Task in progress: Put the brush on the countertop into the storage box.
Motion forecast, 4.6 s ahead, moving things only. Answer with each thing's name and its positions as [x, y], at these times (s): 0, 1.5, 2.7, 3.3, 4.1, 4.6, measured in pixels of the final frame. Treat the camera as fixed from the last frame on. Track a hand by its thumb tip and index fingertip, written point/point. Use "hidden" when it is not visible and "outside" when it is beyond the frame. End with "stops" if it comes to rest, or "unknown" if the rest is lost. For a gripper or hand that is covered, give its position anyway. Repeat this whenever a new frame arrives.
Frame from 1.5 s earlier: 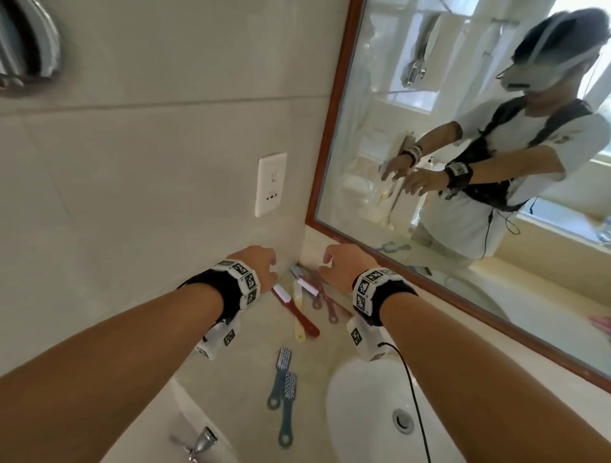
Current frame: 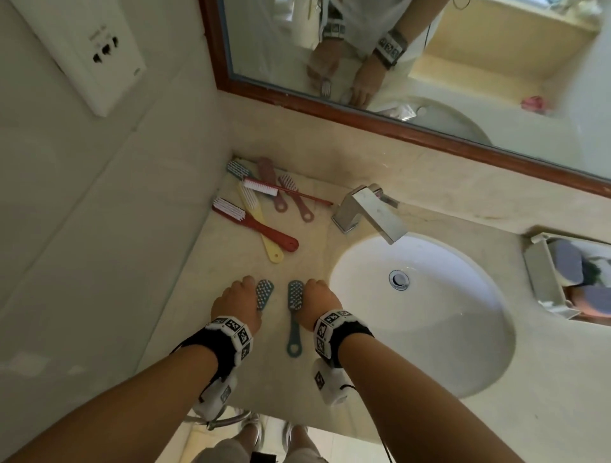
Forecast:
small blue brush: [261, 300] [458, 115] outside outside outside outside
small blue brush: [295, 317] [544, 155] hidden outside outside outside
left hand: [260, 310]/[251, 286] [405, 136]/[390, 146] outside outside outside outside
right hand: [295, 308]/[305, 293] [497, 153]/[499, 136] outside outside outside outside

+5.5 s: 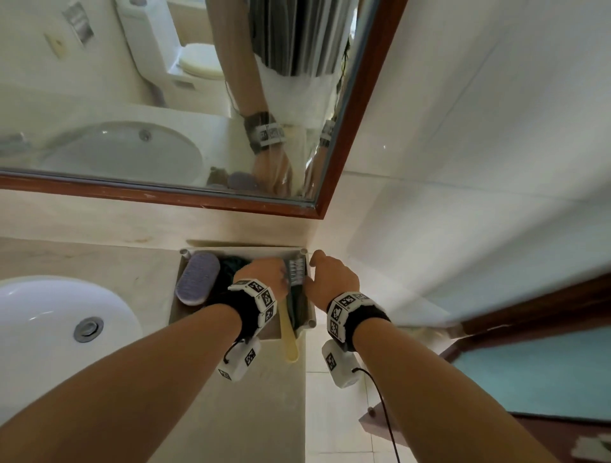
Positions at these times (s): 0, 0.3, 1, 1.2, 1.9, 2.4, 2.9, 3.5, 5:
left hand: [284, 275]/[285, 275] [264, 250]/[259, 243] unknown
right hand: [305, 273]/[312, 264] [311, 242]/[317, 234] unknown

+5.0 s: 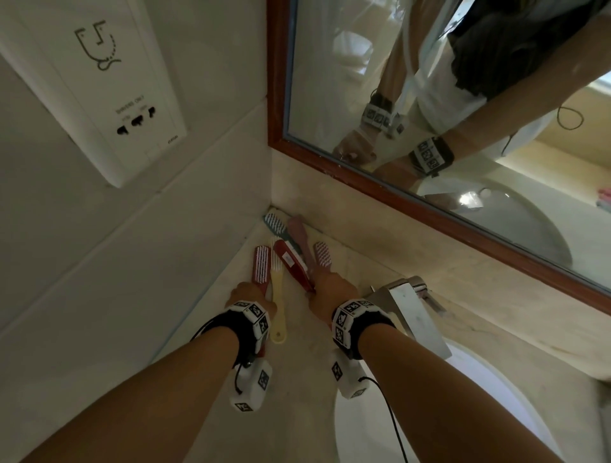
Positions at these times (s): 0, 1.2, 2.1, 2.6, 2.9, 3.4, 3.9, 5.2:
long red brush: [261, 284] [285, 23] hidden hidden hidden outside outside outside
long red brush: [305, 280] [501, 32] hidden hidden hidden outside outside outside
left hand: [270, 303]/[255, 299] [289, 62]/[296, 47] unknown
right hand: [309, 290]/[309, 261] [530, 44]/[532, 27] unknown

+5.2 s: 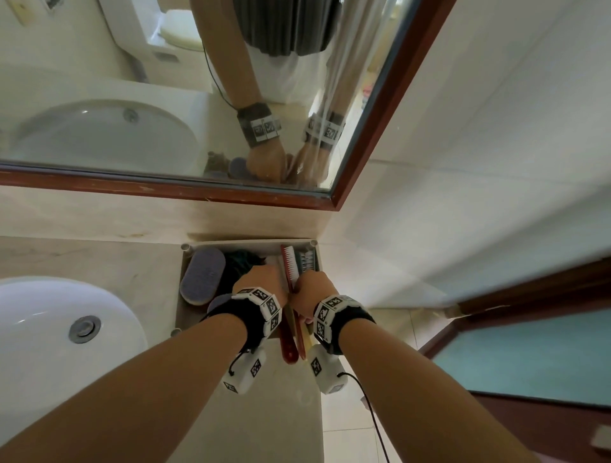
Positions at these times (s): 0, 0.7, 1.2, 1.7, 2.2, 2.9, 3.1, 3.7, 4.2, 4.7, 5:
long red brush: [285, 320] [282, 341] stops
long red brush: [295, 296] [295, 315] stops
left hand: [282, 285]/[277, 290] [257, 277]/[256, 276] [134, 234]/[140, 234] unknown
right hand: [293, 291]/[295, 295] [311, 273]/[318, 277] [318, 220]/[328, 216] unknown

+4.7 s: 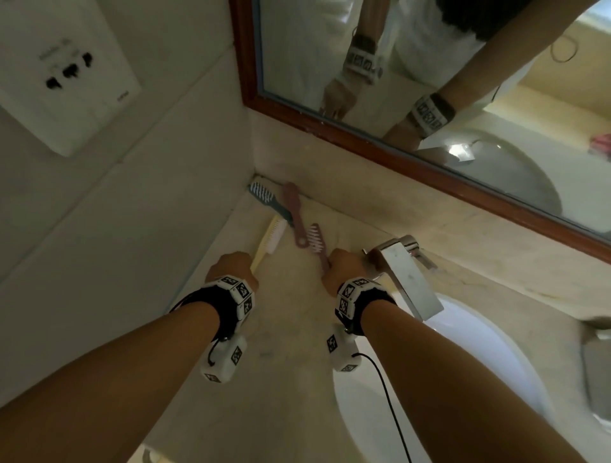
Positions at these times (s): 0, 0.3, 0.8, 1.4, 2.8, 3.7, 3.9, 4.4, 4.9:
long yellow brush: [261, 254] [256, 251] [304, 105] hidden outside outside outside outside outside
small mauve brush: [321, 251] [334, 244] [458, 159] hidden outside outside outside outside outside
left hand: [249, 279]/[247, 276] [242, 272]/[244, 265] [290, 157]/[291, 118] unknown
right hand: [329, 271]/[331, 269] [338, 266]/[345, 266] [449, 184]/[454, 205] unknown

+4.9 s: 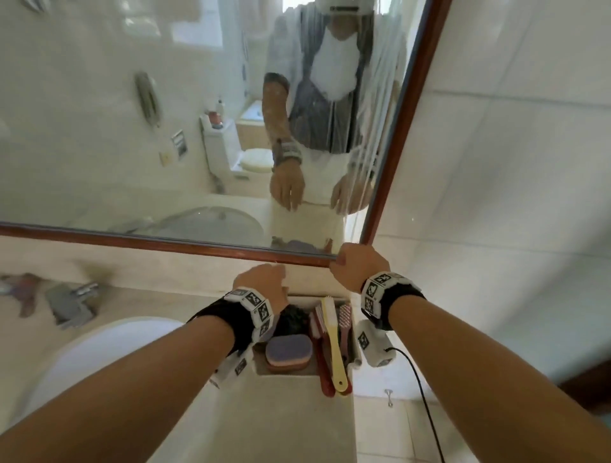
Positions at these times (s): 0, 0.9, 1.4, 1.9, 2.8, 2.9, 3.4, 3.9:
small blue brush: hidden hidden [1, 289] [1, 289] [1, 289] [1, 289] outside outside
left hand: [289, 282]/[285, 271] outside outside outside [6, 303]/[19, 289] [9, 302]/[22, 289] outside outside
right hand: [333, 262]/[339, 262] outside outside outside [20, 304]/[32, 298] [24, 306]/[37, 299] [27, 307]/[39, 308] [17, 312]/[29, 312]

